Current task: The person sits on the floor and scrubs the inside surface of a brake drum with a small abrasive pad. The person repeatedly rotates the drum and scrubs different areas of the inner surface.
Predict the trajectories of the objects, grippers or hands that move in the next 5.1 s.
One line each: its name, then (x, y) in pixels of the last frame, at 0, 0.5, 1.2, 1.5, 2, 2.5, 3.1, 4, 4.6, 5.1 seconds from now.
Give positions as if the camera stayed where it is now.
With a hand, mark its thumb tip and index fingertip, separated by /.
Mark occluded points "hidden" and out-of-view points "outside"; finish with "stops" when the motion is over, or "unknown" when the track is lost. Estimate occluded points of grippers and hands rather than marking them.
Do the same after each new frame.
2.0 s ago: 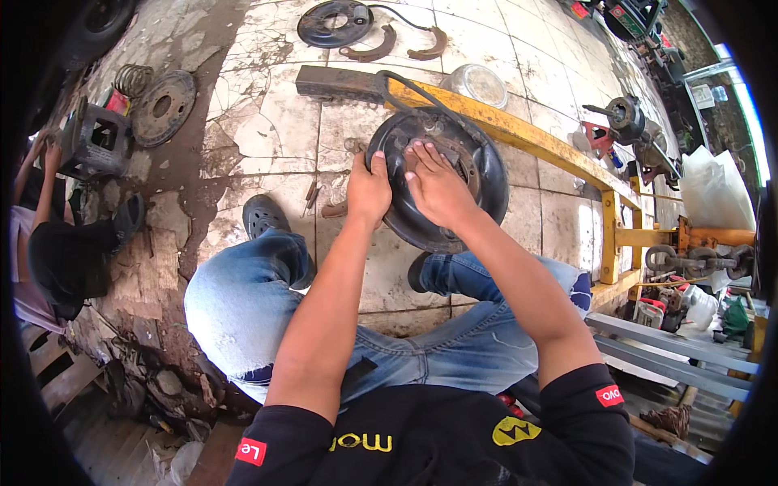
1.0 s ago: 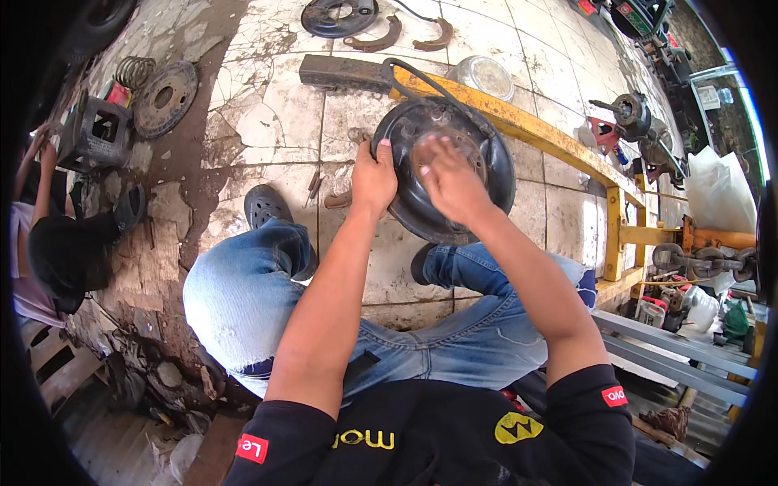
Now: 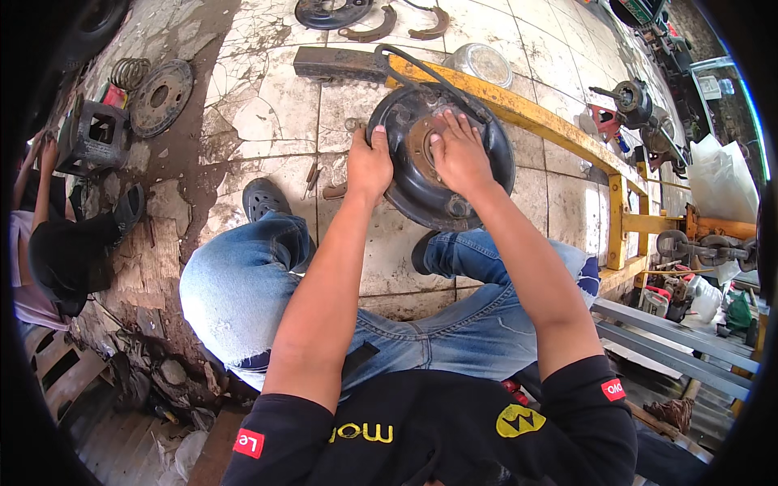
small gray abrasive pad: (447, 122) (457, 121) (468, 126) (474, 131) (446, 166) (425, 158) (430, 177) (429, 161) (429, 150) (426, 139)
left hand: (380, 127)/(375, 132) (376, 128)/(374, 133) (376, 127)/(375, 134) (378, 126)/(374, 132) (373, 126)/(368, 131) (373, 126)/(368, 130) (359, 128)/(374, 131) (353, 125)/(372, 132) (364, 122)/(378, 130) (366, 126)/(381, 131)
right hand: (430, 139)/(434, 121) (434, 143)/(438, 126) (457, 141)/(462, 126) (469, 150)/(472, 133) (443, 199)/(436, 177) (422, 195)/(410, 173) (435, 207)/(425, 183) unknown

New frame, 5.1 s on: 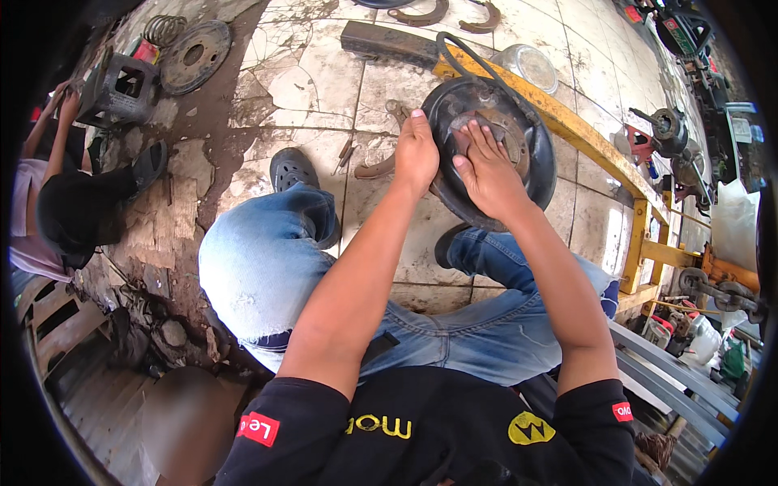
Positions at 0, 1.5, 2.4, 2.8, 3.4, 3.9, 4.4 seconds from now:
small gray abrasive pad: (472, 132) (505, 172) (516, 171) (514, 162) (509, 169) (523, 160) (525, 163)
left hand: (413, 109)/(425, 117) (428, 116)/(420, 120) (421, 114)/(416, 118) (427, 108)/(411, 111) (429, 111)/(416, 111) (431, 113)/(425, 113) (421, 106)/(418, 113)
right hand: (456, 159)/(461, 131) (515, 201)/(506, 190) (518, 197)/(511, 180) (501, 185)/(503, 157) (495, 189)/(493, 164) (504, 185)/(503, 161) (503, 181)/(502, 162)

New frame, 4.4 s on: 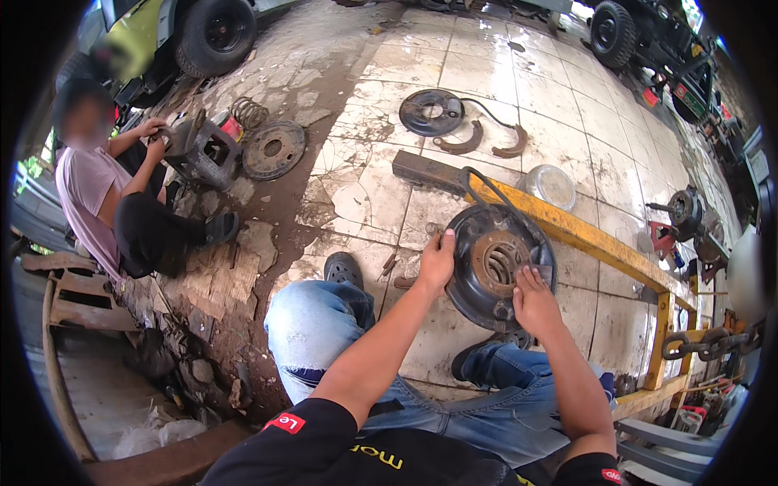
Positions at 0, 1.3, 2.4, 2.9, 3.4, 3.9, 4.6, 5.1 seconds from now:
small gray abrasive pad: (532, 276) (502, 285) (528, 271) (507, 278) (492, 288) (523, 268) (486, 284) (502, 276)
right hand: (513, 293)/(514, 277) (489, 314)/(485, 293) (512, 297)/(514, 278) (502, 305)/(502, 285) (490, 317)/(487, 297) (506, 298)/(509, 280) (494, 306)/(496, 285) (498, 304)/(501, 284)

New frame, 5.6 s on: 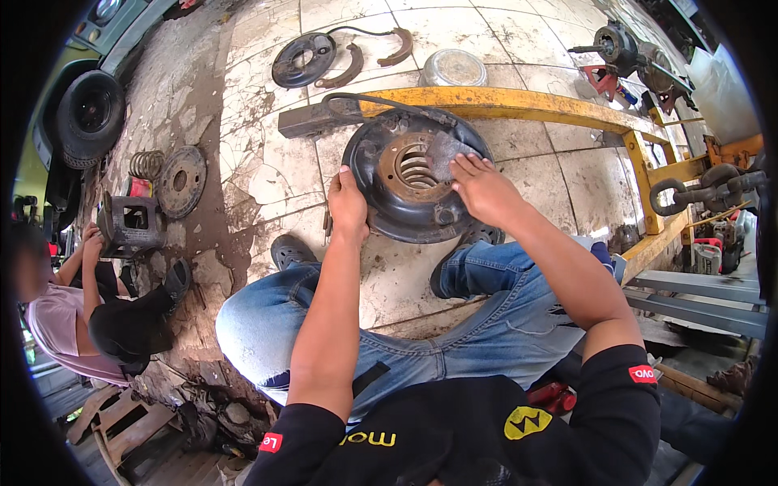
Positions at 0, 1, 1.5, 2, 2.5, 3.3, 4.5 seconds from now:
small gray abrasive pad: (451, 157) (418, 200) (430, 184) (454, 156) (434, 173) (410, 204) (421, 199)
right hand: (452, 191)/(449, 167) (445, 219)/(435, 197) (448, 209)/(438, 190) (459, 189)/(452, 174) (445, 199)/(439, 183) (439, 226)/(426, 205) (444, 224)/(436, 209)

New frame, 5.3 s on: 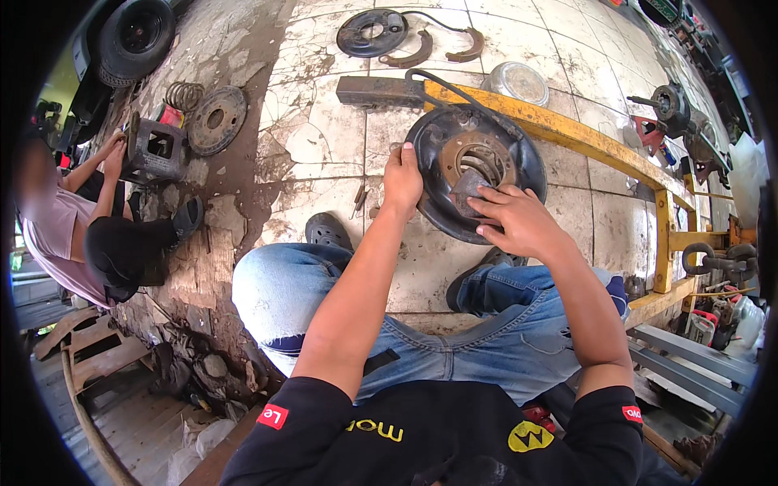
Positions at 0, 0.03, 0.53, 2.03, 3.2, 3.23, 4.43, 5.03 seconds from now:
small gray abrasive pad: (469, 192) (469, 192) (467, 191) (491, 191) (507, 169) (511, 173) (471, 143) (461, 149)
right hand: (482, 231)/(474, 204) (483, 229)/(474, 203) (479, 226)/(471, 201) (474, 217)/(490, 182) (488, 192)/(506, 165) (490, 197)/(507, 169) (453, 158)/(467, 135) (451, 161)/(459, 144)

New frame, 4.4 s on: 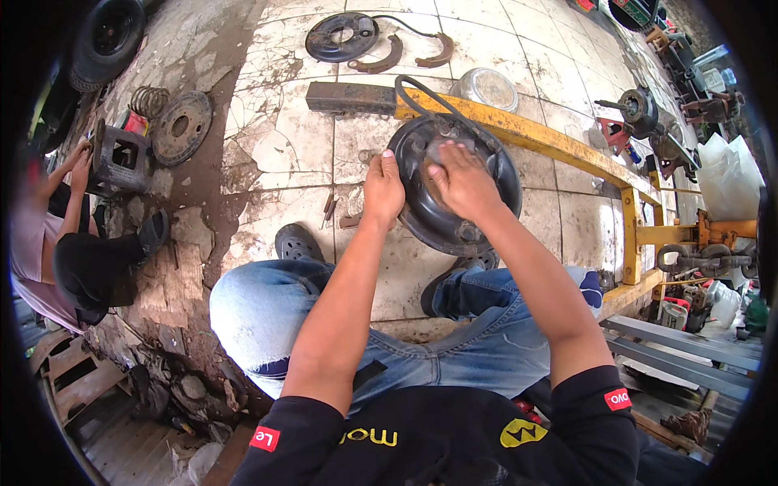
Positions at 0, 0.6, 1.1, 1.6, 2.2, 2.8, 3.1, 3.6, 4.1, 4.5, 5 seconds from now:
small gray abrasive pad: (447, 151) (437, 157) (433, 168) (445, 195) (480, 197) (486, 191) (482, 175) (485, 189) (487, 192) (481, 197) (486, 172)
right hand: (430, 167)/(442, 143) (427, 170)/(434, 152) (425, 191)/(429, 168) (439, 230)/(439, 193) (475, 235)/(483, 199) (470, 212)/(481, 196) (462, 192)/(479, 169) (471, 205)/(483, 180) (471, 211)/(485, 185) (467, 216)/(479, 188) (470, 179)/(485, 164)

